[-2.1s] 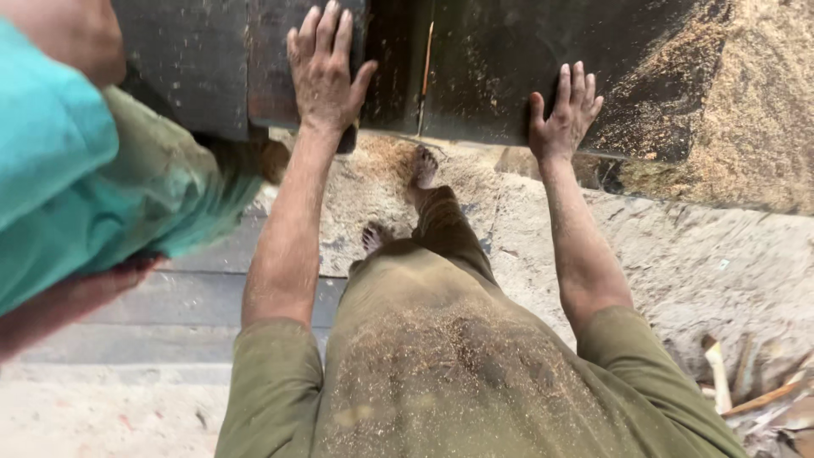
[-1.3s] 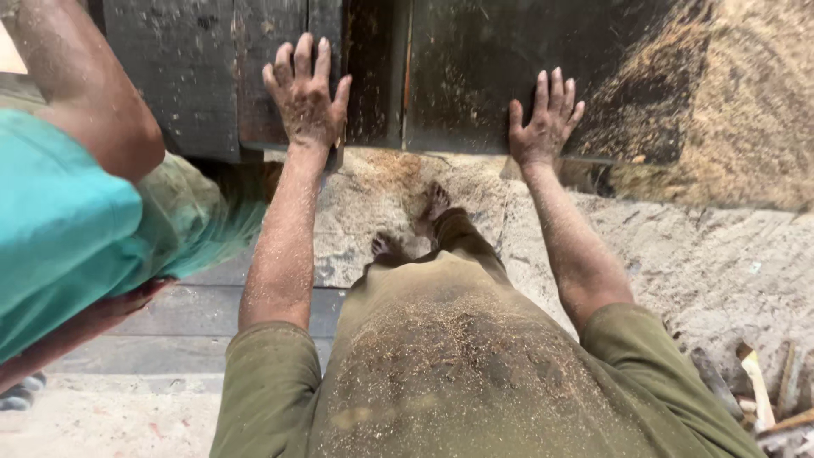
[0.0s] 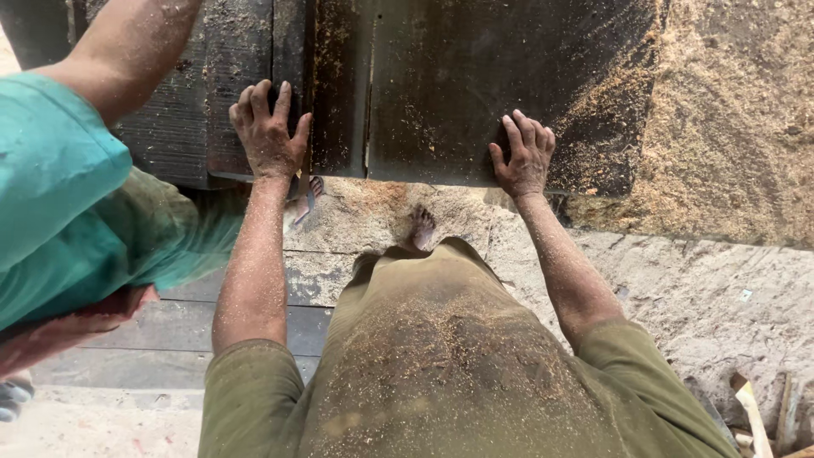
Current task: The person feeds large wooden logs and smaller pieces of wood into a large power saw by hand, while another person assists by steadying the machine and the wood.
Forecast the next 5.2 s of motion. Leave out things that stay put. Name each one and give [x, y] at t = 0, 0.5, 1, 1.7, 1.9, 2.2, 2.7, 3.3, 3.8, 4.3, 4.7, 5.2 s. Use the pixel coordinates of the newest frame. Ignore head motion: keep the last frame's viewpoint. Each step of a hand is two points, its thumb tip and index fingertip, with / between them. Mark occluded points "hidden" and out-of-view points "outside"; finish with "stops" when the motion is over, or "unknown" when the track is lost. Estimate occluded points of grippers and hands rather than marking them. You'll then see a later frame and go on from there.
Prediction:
rough bark-covered wood slab: hidden hidden hidden [563, 183] [547, 214] [519, 231] [369, 217] [336, 147] [356, 115] [378, 59] [356, 11] outside
left hand: [307, 116]/[283, 85] [311, 114]/[285, 84] [310, 105]/[287, 77] [430, 216]/[420, 197] [485, 253]/[473, 226] [474, 258]/[454, 234] [348, 263]/[342, 246] [340, 219]/[311, 184] [335, 168]/[325, 130] [346, 69]/[325, 46] [341, 135]/[300, 83] [332, 322]/[312, 302]

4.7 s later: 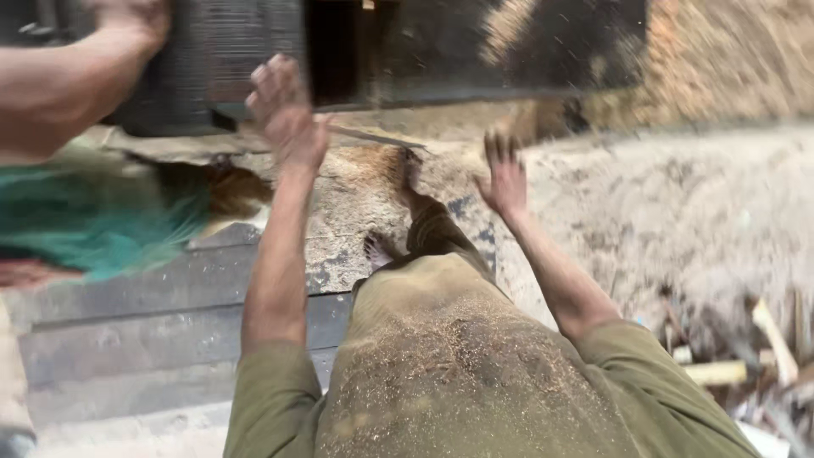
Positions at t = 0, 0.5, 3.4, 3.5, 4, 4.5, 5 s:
green-barked knotty log: hidden hidden outside outside outside [687, 135] [696, 114]
left hand: [338, 116]/[285, 71] [369, 303]/[346, 288] unknown
right hand: [470, 181]/[490, 146] [521, 329]/[529, 314] outside outside outside [723, 173]/[732, 113] [669, 159]/[668, 109]

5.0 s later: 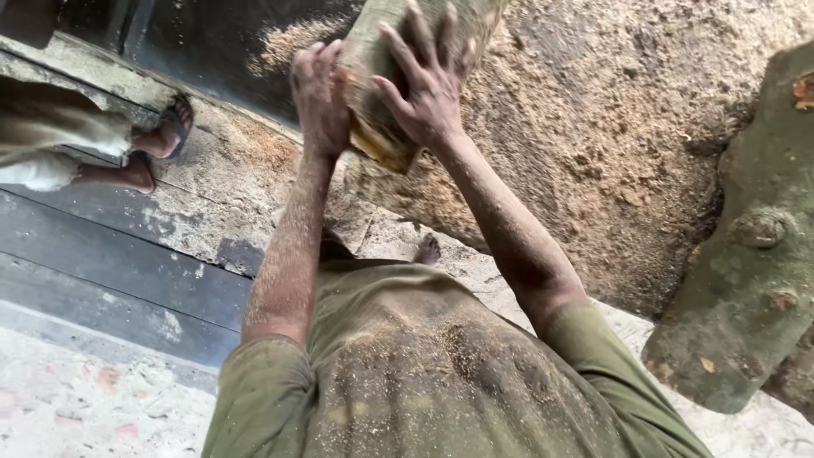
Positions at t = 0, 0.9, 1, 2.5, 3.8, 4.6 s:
green-barked knotty log: [413, 64] [426, 87] [429, 91] [461, 106] [453, 107] [359, 176]
left hand: [340, 75]/[329, 48] [291, 225]/[284, 219] [271, 256]/[257, 253] [131, 73]/[52, 42] [128, 11]/outside [293, 233]/[276, 163]
right hand: [371, 86]/[386, 34] [430, 130]/[481, 97] [439, 138]/[483, 109] [475, 120]/[525, 119] [497, 148]/[508, 140] [353, 203]/[338, 185]

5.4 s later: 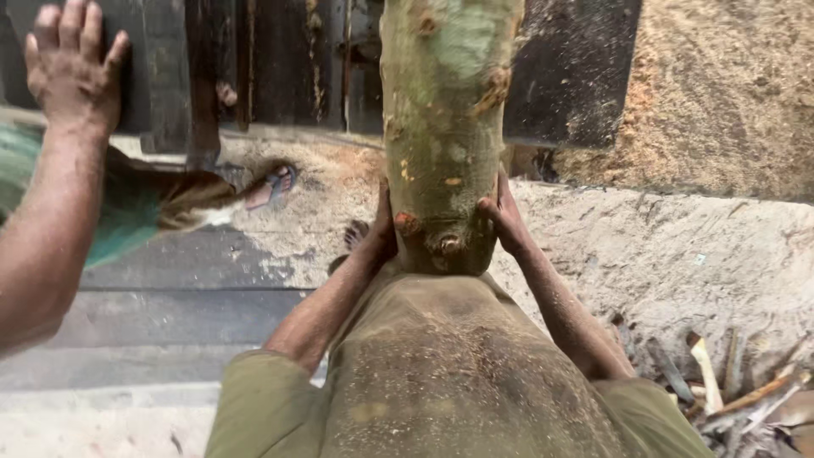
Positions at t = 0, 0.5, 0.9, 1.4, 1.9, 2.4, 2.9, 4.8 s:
green-barked knotty log: [446, 127] [443, 158] [453, 127] [449, 70] [458, 25] outside outside hidden
left hand: [381, 179]/[419, 178] [388, 241]/[385, 207] [414, 212]/[381, 168] [411, 148]/[378, 111] [421, 98]/[385, 67] [426, 55]/[394, 35] [448, 55]/[391, 21] [398, 56]/[364, 34]
right hand: [484, 201]/[498, 157] [493, 222]/[490, 179] [502, 180]/[502, 146] [497, 121]/[497, 98] [507, 71]/[505, 57] [512, 23]/[506, 19] [497, 17]/outside unknown

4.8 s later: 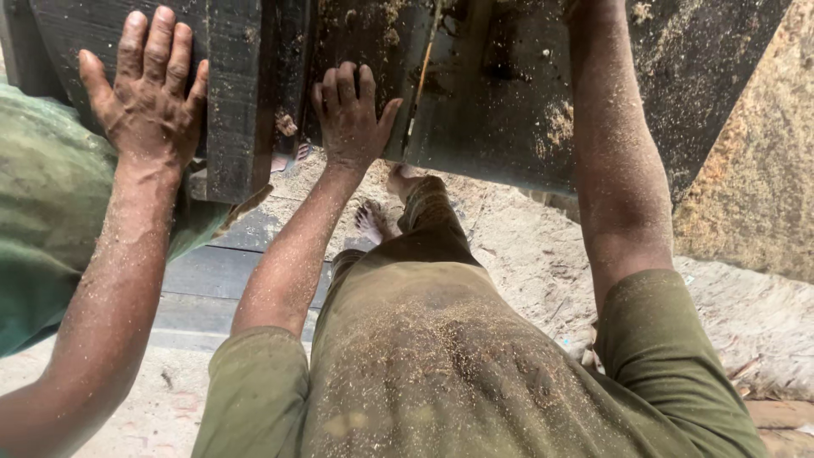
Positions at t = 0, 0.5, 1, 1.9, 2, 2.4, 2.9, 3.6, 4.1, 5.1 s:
green-barked knotty log: hidden hidden hidden hidden hidden [555, 139] [345, 191] [328, 162] [328, 138] hidden
left hand: [397, 99]/[362, 67] [401, 102]/[365, 69] [411, 103]/[375, 69] [283, 287]/[265, 273] [268, 290]/[250, 280] [273, 246]/[265, 236] [305, 244]/[320, 228] [307, 191]/[309, 193] [323, 192]/[293, 149] [155, 164]/[48, 130]

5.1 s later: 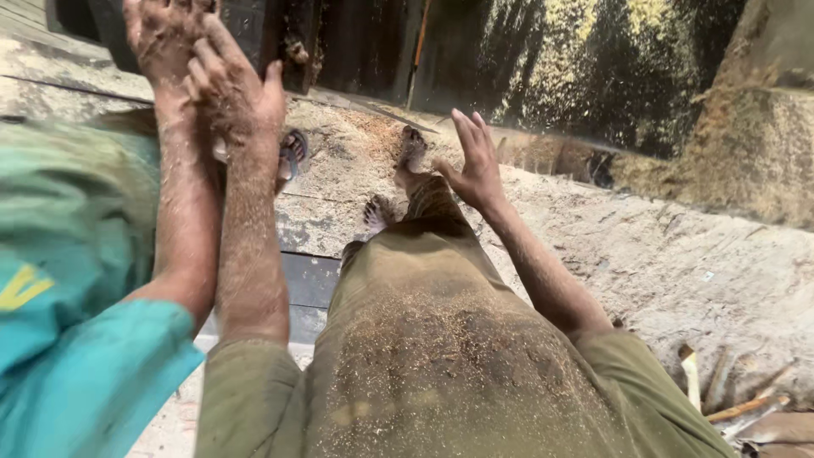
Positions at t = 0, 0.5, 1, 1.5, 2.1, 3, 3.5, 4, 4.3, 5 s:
green-barked knotty log: hidden hidden hidden [569, 41] [370, 61] outside outside hidden hidden hidden
split log half with yellow cut face: [786, 45] [786, 45] [786, 45] [786, 45] [786, 45] [786, 45] outside outside outside [637, 42]
left hand: [282, 68]/[199, 16] [201, 32]/outside [352, 76]/[331, 40] [354, 93]/[329, 68] [335, 152]/[336, 144] [337, 8]/outside [406, 189]/[400, 158] [588, 189]/[608, 148] [730, 158]/[770, 80] [551, 108]/[513, 77]
right hand: [434, 166]/[457, 114] [355, 176]/[370, 124] outside outside [347, 134]/[380, 73] [381, 7]/outside [741, 106]/[797, 109] outside outside [598, 92]/[658, 3]

